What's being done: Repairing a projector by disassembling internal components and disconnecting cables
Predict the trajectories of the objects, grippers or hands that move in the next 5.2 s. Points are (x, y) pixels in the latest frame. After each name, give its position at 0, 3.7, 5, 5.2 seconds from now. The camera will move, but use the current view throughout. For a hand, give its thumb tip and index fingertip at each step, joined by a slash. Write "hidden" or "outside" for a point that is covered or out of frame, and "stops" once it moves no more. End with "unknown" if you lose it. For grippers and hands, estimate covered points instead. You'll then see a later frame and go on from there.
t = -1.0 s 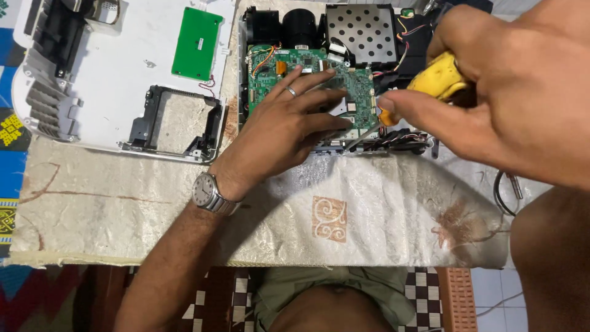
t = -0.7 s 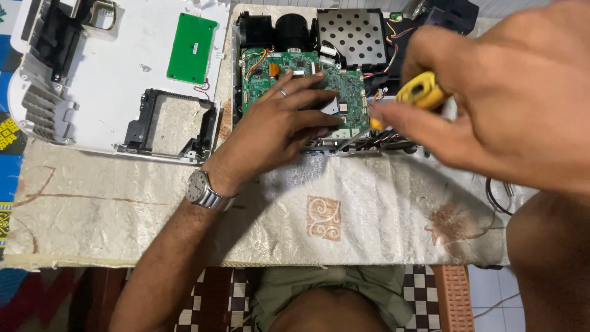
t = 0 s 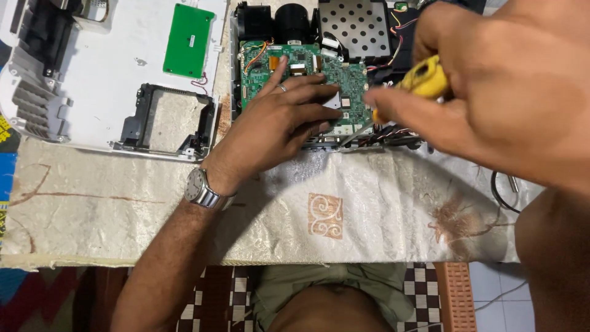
yellow-handled screwdriver: (410, 88) (482, 45) (409, 33) (365, 47)
left hand: (329, 131)/(344, 113) (315, 96)/(315, 81) (227, 88)/(257, 53) (156, 45)/(225, 42)
right hand: (369, 87)/(449, 72) (548, 5)/(528, 15) outside (345, 12)/(373, 16)

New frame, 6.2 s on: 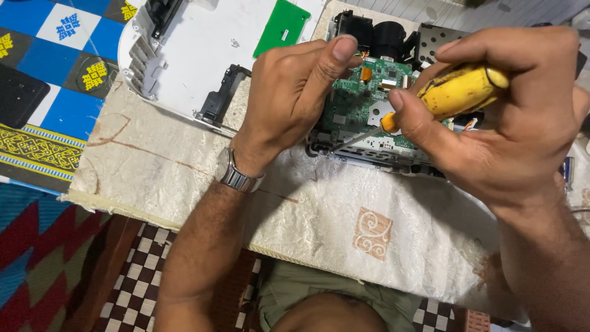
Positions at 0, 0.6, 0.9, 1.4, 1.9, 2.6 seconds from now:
yellow-handled screwdriver: (433, 100) (405, 98) (383, 106) (384, 103) (382, 89) (381, 92)
left hand: (347, 49)/(361, 68) (352, 50)/(371, 72) (356, 72)/(327, 114) (341, 147)/(356, 133) (348, 145)/(353, 133) (343, 150)/(349, 139)
right hand: (391, 87)/(454, 52) (377, 121)/(411, 59) (407, 118)/(380, 83) (341, 147)/(384, 71) (339, 119)/(377, 65) (344, 112)/(354, 55)

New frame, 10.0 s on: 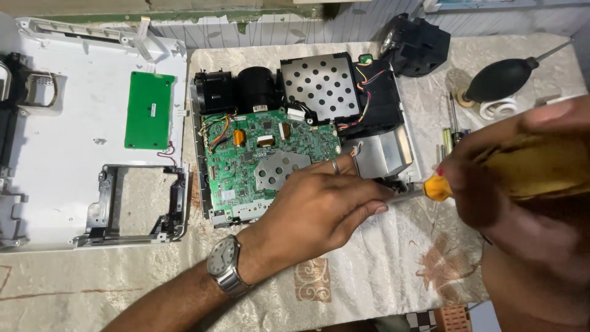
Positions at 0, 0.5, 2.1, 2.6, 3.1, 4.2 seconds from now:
yellow-handled screwdriver: (470, 182) (444, 189) hidden hidden (450, 202) (447, 186)
left hand: (384, 207)/(389, 197) (371, 200)/(372, 194) (345, 205)/(365, 196) (351, 202)/(359, 201) (350, 190)/(369, 180) (261, 188)/(264, 193)
right hand: (554, 107)/(512, 145) (410, 188)/(441, 181) unknown

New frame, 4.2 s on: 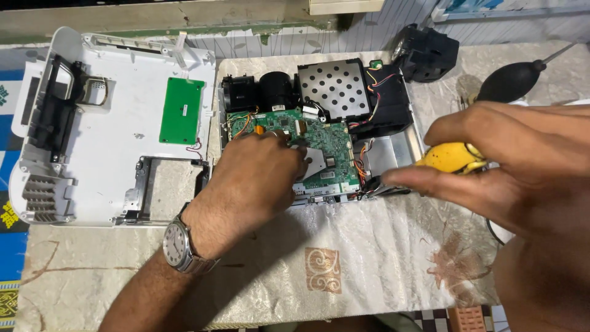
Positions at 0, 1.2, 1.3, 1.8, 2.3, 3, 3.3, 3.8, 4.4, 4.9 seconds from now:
yellow-handled screwdriver: (442, 160) (430, 162) (432, 161) (448, 166) (443, 177) outside (497, 156) (457, 159) (457, 171) (457, 171)
left hand: (278, 176)/(280, 182) (269, 183)/(287, 183) (259, 178)/(292, 185) (271, 159)/(289, 162) (271, 160)/(287, 162) (275, 167)/(314, 162) (262, 139)/(295, 130) (270, 126)/(292, 107) (282, 124)/(292, 106) (283, 119)/(285, 112)
right hand: (383, 187)/(437, 142) (417, 176)/(426, 143) (434, 173)/(405, 140) (434, 187)/(419, 131) (411, 199)/(402, 156) outside (485, 177)/(477, 172) (440, 194)/(432, 179) (444, 177)/(447, 156) (375, 115)/(374, 110)

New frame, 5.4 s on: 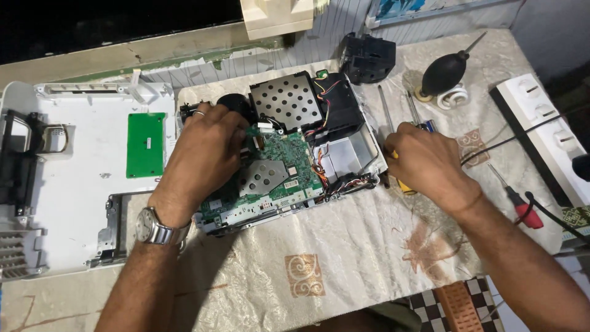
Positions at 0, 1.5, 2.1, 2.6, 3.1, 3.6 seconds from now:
metal tweezers: hidden (310, 112) (297, 114) (295, 111) (296, 95) (327, 91)
right hand: (386, 162)/(391, 158) (337, 122)/(324, 112) (329, 124)/(320, 125) (324, 121)/(316, 124) (322, 112)/(320, 125) (344, 123)/(337, 112)

